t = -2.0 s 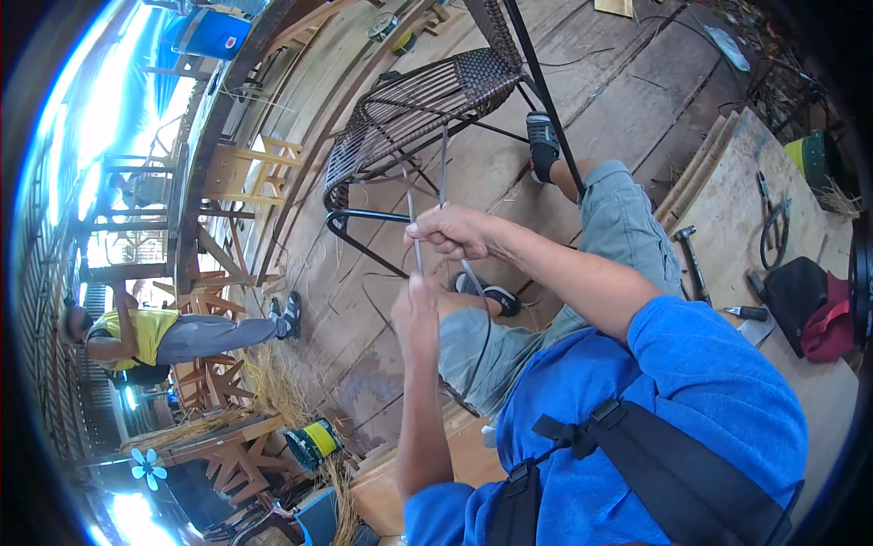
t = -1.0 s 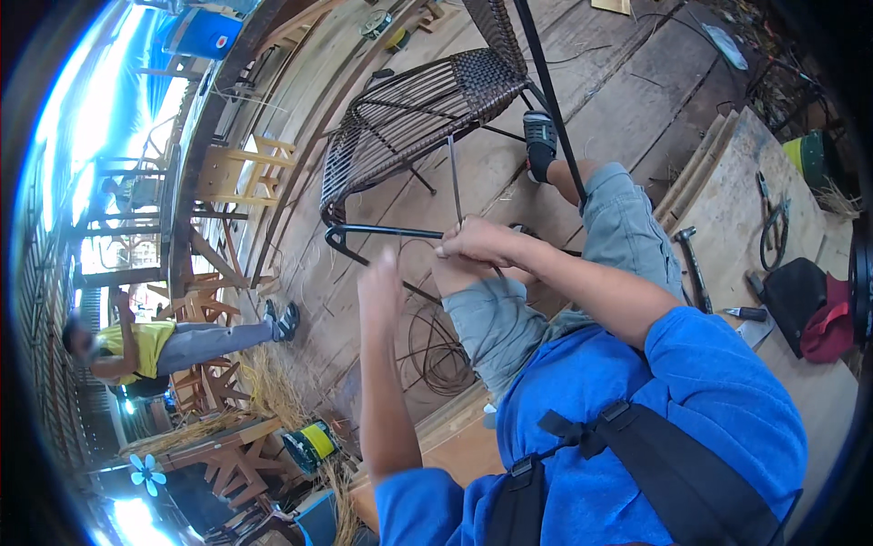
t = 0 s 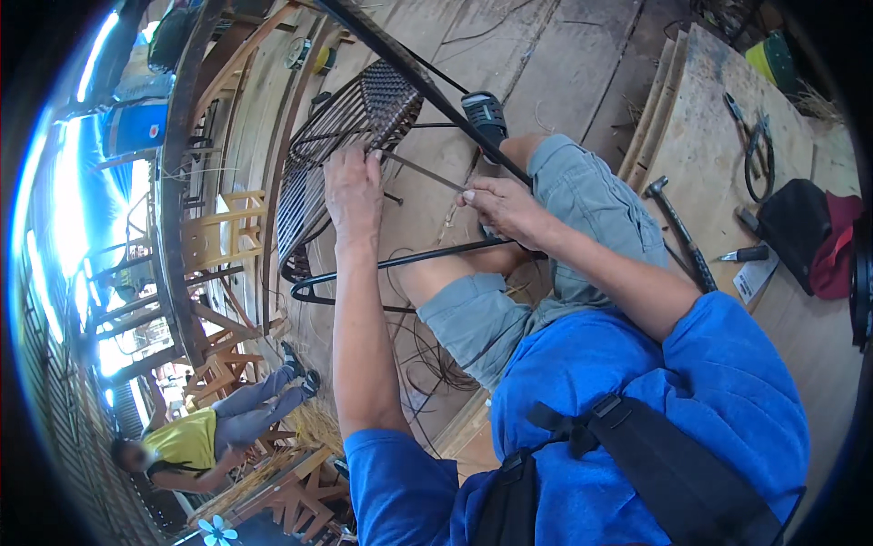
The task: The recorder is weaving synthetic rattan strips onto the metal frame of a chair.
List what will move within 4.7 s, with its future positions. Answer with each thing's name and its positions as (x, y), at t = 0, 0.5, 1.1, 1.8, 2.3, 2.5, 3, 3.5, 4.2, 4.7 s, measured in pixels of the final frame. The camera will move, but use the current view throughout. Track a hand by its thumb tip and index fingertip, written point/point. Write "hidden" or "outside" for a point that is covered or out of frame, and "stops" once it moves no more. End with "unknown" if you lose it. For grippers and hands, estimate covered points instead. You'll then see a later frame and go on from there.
metal-frame woven rattan chair: (393, 98) (390, 108) (408, 109) (431, 118) (444, 124) (447, 126) (444, 113) (416, 92) (437, 96) (441, 90)
long brown rattan strip: (443, 183) (427, 177) (446, 196) (458, 213) (444, 181) (456, 190) (431, 195) (402, 233) (406, 249) (412, 253)
left hand: (373, 155)/(365, 146) (378, 151)/(372, 148) (370, 179)/(368, 168) (400, 206)/(411, 192) (436, 211)/(432, 203) (440, 216)/(433, 206) (439, 206)/(435, 196) (435, 197)/(442, 191) (429, 190)/(435, 178) (436, 180)/(424, 176)
right hand: (467, 194)/(462, 206) (450, 190)/(444, 199) (481, 212)/(482, 228) (470, 222)/(474, 241) (420, 184)/(408, 198) (430, 194)/(417, 205) (421, 188)/(410, 178) (382, 226)/(387, 225) (371, 240)/(366, 237) (365, 241)/(360, 226)

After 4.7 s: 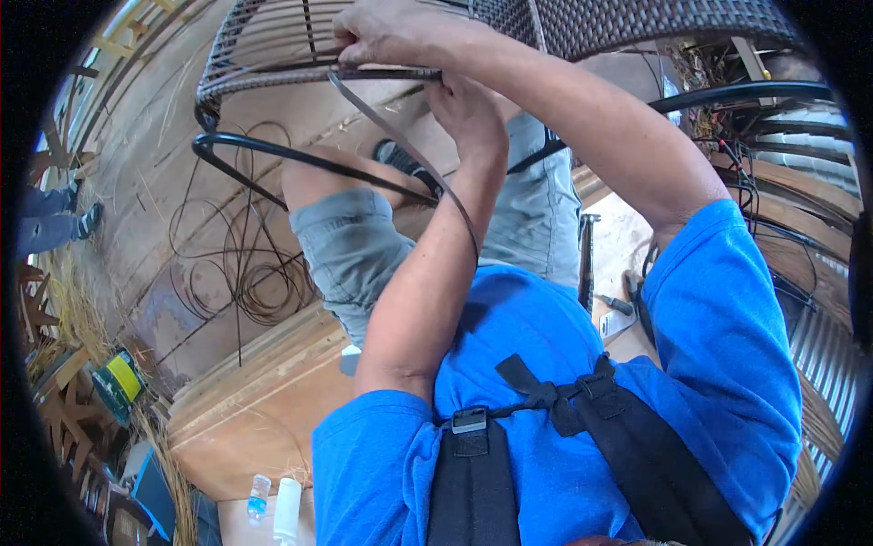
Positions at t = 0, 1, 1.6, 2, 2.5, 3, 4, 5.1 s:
metal-frame woven rattan chair: (516, 20) (478, 58) (537, 36) (517, 46) (514, 46) (522, 48) (518, 52) (503, 56)
long brown rattan strip: (371, 116) (385, 127) (393, 78) (409, 60) (401, 60) (393, 77) (374, 109) (408, 79)
left hand: (477, 70)/(452, 58) (459, 64)/(469, 64) (456, 81)/(459, 78) (403, 77)/(465, 87) (424, 90)/(460, 99) (396, 188)/(398, 191) (469, 74)/(467, 58) (382, 63)/(391, 62)
right hand: (342, 59)/(345, 43) (415, 44)/(435, 29) (441, 20)/(449, 4) (470, 126)/(490, 100) (462, 125)/(489, 97) (473, 127)/(488, 100) (472, 117)/(485, 103) (449, 117)/(447, 129)

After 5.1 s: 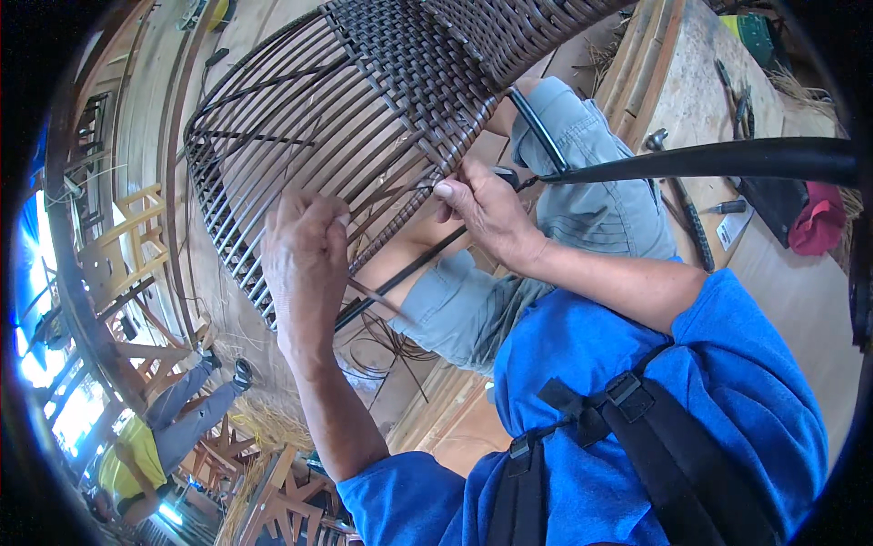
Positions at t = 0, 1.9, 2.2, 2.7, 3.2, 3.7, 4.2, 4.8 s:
metal-frame woven rattan chair: (430, 68) (422, 62) (430, 68) (436, 78) (439, 78) (443, 69) (447, 74) (454, 66)
long brown rattan strip: (368, 205) (391, 192) (392, 181) (401, 168) (395, 167) (417, 166) (417, 128) (430, 115)
left hand: (334, 218)/(340, 206) (362, 208)/(355, 195) (365, 205)/(351, 202) (363, 212)/(365, 194) (372, 196)/(360, 196) (430, 86)/(400, 102) (414, 90)/(378, 111) (423, 68)/(392, 80)
right hand: (437, 185)/(447, 186) (424, 169)/(428, 201) (425, 174)/(424, 199) (422, 170)/(426, 190) (418, 169)/(426, 197) (428, 173)/(437, 198) (454, 189)/(476, 179) (455, 168)/(470, 164)

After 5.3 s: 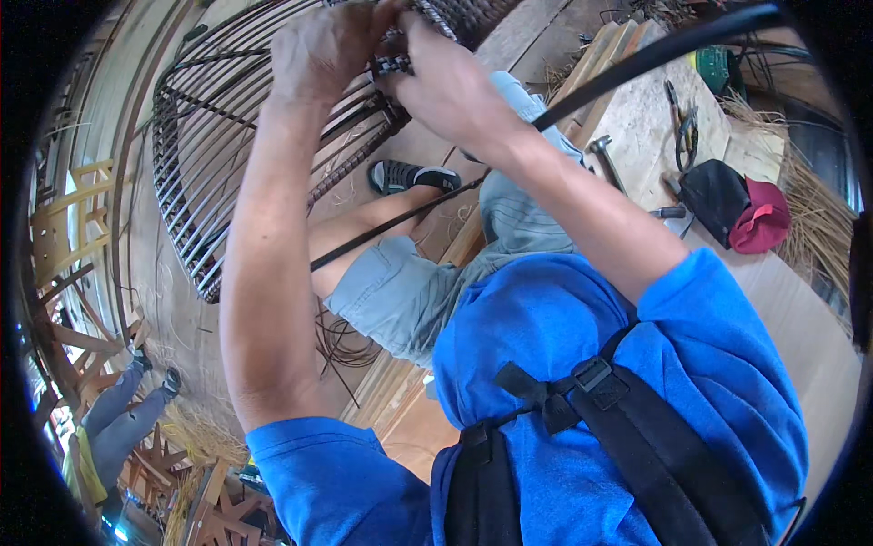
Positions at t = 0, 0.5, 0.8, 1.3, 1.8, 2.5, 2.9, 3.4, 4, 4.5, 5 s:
metal-frame woven rattan chair: (402, 48) (429, 72) (392, 89) (430, 40) (397, 48) outside (379, 41) (338, 115) (351, 138) (349, 133) (343, 127)
long brown rattan strip: (355, 114) (326, 123) (265, 168) (272, 165) (272, 165) (272, 165) (272, 165) (272, 165) (197, 124) (229, 85) (210, 29)
left hand: (389, 11)/(358, 35) (400, 107)/(408, 108) (371, 139)/(387, 110) (423, 117)/(394, 97) (387, 139)/(401, 140) (382, 106)/(400, 109) (286, 129)/(276, 139) (232, 170)/(239, 168) (237, 159)/(246, 160) (239, 159)/(248, 158) (251, 153)/(239, 127)
right hand: (391, 70)/(401, 43) (408, 23)/(420, 33) outside/(326, 20) (303, 18)/(308, 8) unknown

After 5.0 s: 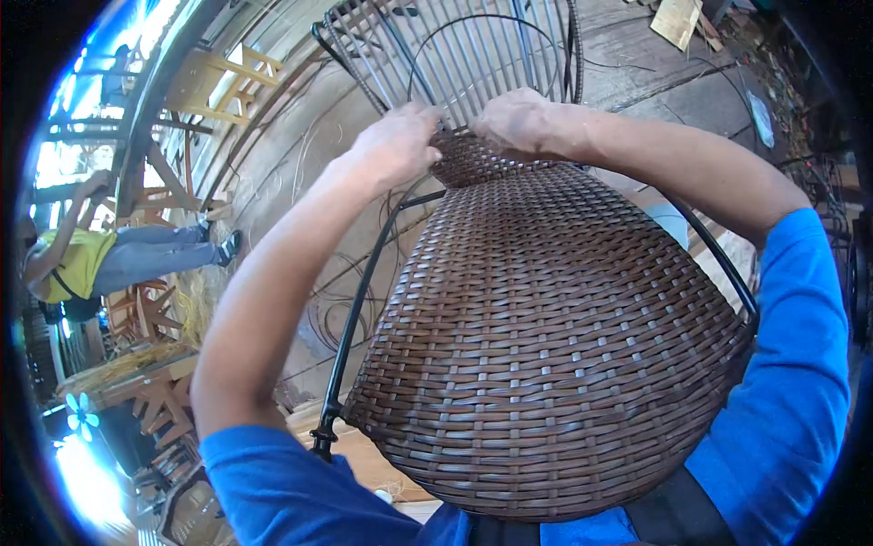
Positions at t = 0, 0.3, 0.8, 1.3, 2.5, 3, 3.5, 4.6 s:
long brown rattan strip: (443, 27) (510, 39) (405, 70) (416, 71) (409, 95) (393, 104) (392, 96) (460, 90)
left hand: (439, 144)/(439, 120) (564, 66)/(544, 80) unknown
right hand: (495, 139)/(494, 136) (581, 123)/(561, 101) (434, 115)/(428, 98) (433, 120)/(432, 125) (420, 60)/(420, 65) (384, 59)/(386, 66) (401, 67)/(406, 68) (460, 40)/(465, 40)

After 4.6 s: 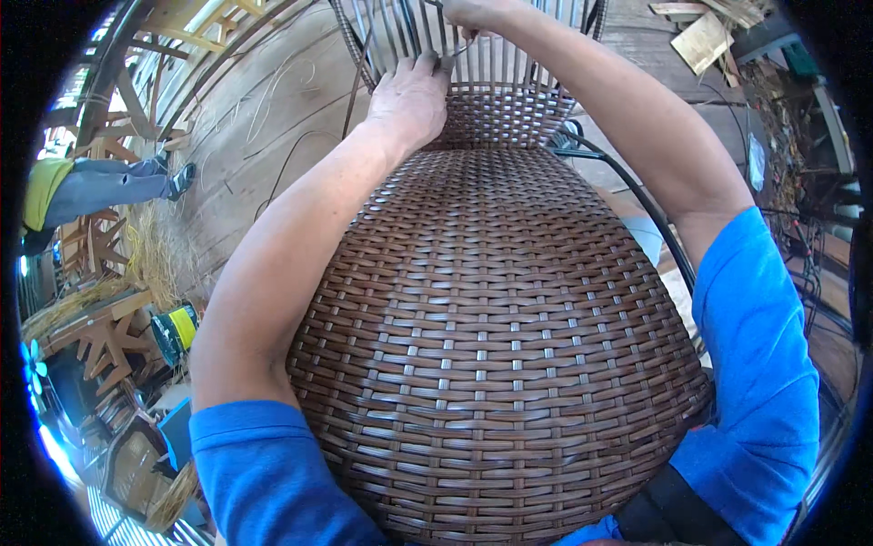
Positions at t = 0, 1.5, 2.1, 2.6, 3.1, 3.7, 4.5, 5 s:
metal-frame woven rattan chair: (484, 136) (497, 130) (503, 128) (511, 124) (505, 128) (523, 126) (563, 95) (662, 146)
long brown rattan strip: (461, 48) (511, 53) (522, 17) (528, 11) (515, 1) (626, 109) (712, 83) (752, 149)
left hand: (459, 93)/(464, 60) (491, 98)/(494, 64) (506, 95)/(509, 62) (515, 102)/(513, 74) (531, 101)/(530, 83) (518, 96)/(534, 80) (609, 73)/(597, 54) unknown
right hand: outside (519, 19)/(524, 17) (541, 32)/(541, 30) (544, 23)/(544, 20) (542, 1)/(538, 4) (713, 95)/(668, 92) (785, 123)/(770, 110) (698, 75)/(682, 56)

